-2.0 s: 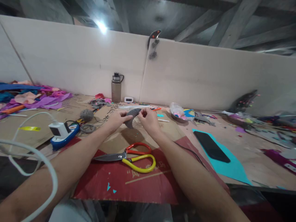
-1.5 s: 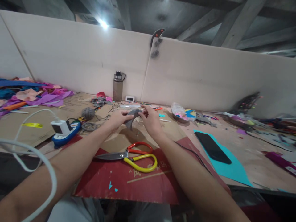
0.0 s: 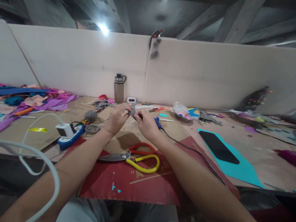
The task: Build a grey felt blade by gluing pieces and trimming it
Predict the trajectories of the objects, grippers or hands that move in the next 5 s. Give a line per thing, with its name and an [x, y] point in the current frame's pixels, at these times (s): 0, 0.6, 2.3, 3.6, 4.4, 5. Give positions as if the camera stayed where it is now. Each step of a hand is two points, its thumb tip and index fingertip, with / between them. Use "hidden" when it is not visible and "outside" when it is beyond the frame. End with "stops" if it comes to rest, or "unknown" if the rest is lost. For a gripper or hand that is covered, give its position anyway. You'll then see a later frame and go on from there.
grey curved felt blade: [133, 112] [133, 115] [128, 115] [130, 117] stops
left hand: [130, 113]/[133, 112] [129, 112]/[130, 114] [130, 111]/[127, 113] [137, 119]/[135, 120] stops
right hand: [136, 115]/[136, 118] [148, 106]/[150, 106] [155, 102]/[155, 111] [138, 116]/[137, 115] stops

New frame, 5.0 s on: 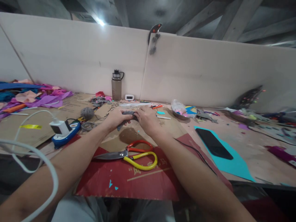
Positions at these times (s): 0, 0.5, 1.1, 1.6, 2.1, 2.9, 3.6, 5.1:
grey curved felt blade: [128, 114] [129, 114] [128, 111] [118, 108] [119, 109] [124, 112] [125, 108] [127, 104]
scissors with yellow and red handles: [126, 154] [126, 154] [126, 154] [127, 156] [143, 119] [138, 118] stops
left hand: [134, 117]/[133, 118] [134, 117]/[133, 117] [130, 113]/[129, 114] [121, 107]/[120, 108] [121, 107]/[120, 106] [126, 107]/[125, 106] [126, 107]/[126, 105] [127, 107]/[127, 104]
right hand: [135, 113]/[135, 114] [137, 111]/[136, 113] [145, 108]/[141, 105] [138, 160]/[129, 151] [145, 132]/[137, 117] [142, 125]/[140, 118] stops

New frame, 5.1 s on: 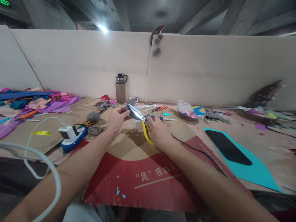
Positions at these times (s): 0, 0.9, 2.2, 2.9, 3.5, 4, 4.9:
grey curved felt blade: [131, 107] [130, 107] [130, 111] [117, 104] [137, 115] [143, 115] [140, 121]
scissors with yellow and red handles: [144, 119] [144, 119] [144, 120] [145, 121] [141, 137] stops
left hand: [132, 110]/[132, 107] [132, 110]/[132, 107] [131, 112]/[130, 109] [116, 105]/[113, 101] [136, 114]/[136, 112] [141, 120]/[141, 122] [135, 116]/[135, 105]
right hand: [149, 127]/[147, 120] [151, 127]/[146, 118] [151, 127]/[146, 120] [148, 130]/[147, 125] [149, 119]/[152, 111] [149, 117]/[150, 119] [155, 120]/[148, 121]

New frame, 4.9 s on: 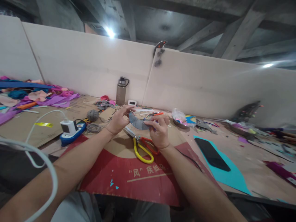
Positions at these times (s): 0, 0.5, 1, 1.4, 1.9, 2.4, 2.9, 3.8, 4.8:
grey curved felt blade: [137, 123] [138, 120] [140, 115] [139, 114] [136, 116] [136, 116] [136, 117] [119, 104] [124, 106]
scissors with yellow and red handles: [137, 138] [137, 138] [137, 138] [137, 138] [137, 138] [137, 138] [137, 138] [136, 138] [144, 122]
left hand: [134, 118]/[135, 107] [134, 117]/[130, 117] [133, 117]/[133, 114] [136, 118]/[134, 116] [140, 121]/[139, 120] [141, 123]/[141, 123] [139, 122]/[138, 122] [123, 108]/[122, 108] [127, 109]/[126, 108]
right hand: [152, 123]/[145, 123] [148, 124]/[145, 122] [142, 125]/[143, 122] [139, 125]/[141, 121] [143, 123]/[144, 126] [145, 122]/[144, 124] [149, 120]/[148, 121] [142, 148]/[141, 142] [148, 130]/[145, 119]

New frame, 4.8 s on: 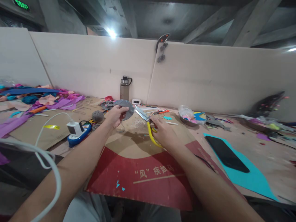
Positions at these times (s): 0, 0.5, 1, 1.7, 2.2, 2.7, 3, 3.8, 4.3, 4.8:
left hand: [131, 108]/[129, 107] [130, 110]/[128, 107] [126, 111]/[124, 110] [127, 111]/[126, 109] [130, 111]/[127, 109] [132, 111]/[129, 109] [133, 112]/[130, 110] [134, 112]/[128, 113] [134, 110]/[128, 111] [134, 111]/[129, 111]

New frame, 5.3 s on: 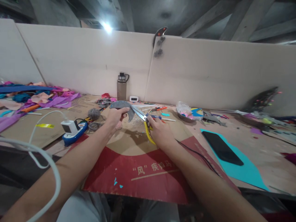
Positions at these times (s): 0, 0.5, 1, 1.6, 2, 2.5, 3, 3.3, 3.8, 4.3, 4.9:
left hand: [130, 109]/[126, 109] [127, 108]/[123, 108] [124, 109]/[123, 107] [121, 110]/[119, 107] [121, 111]/[121, 108] [121, 109]/[120, 105] unknown

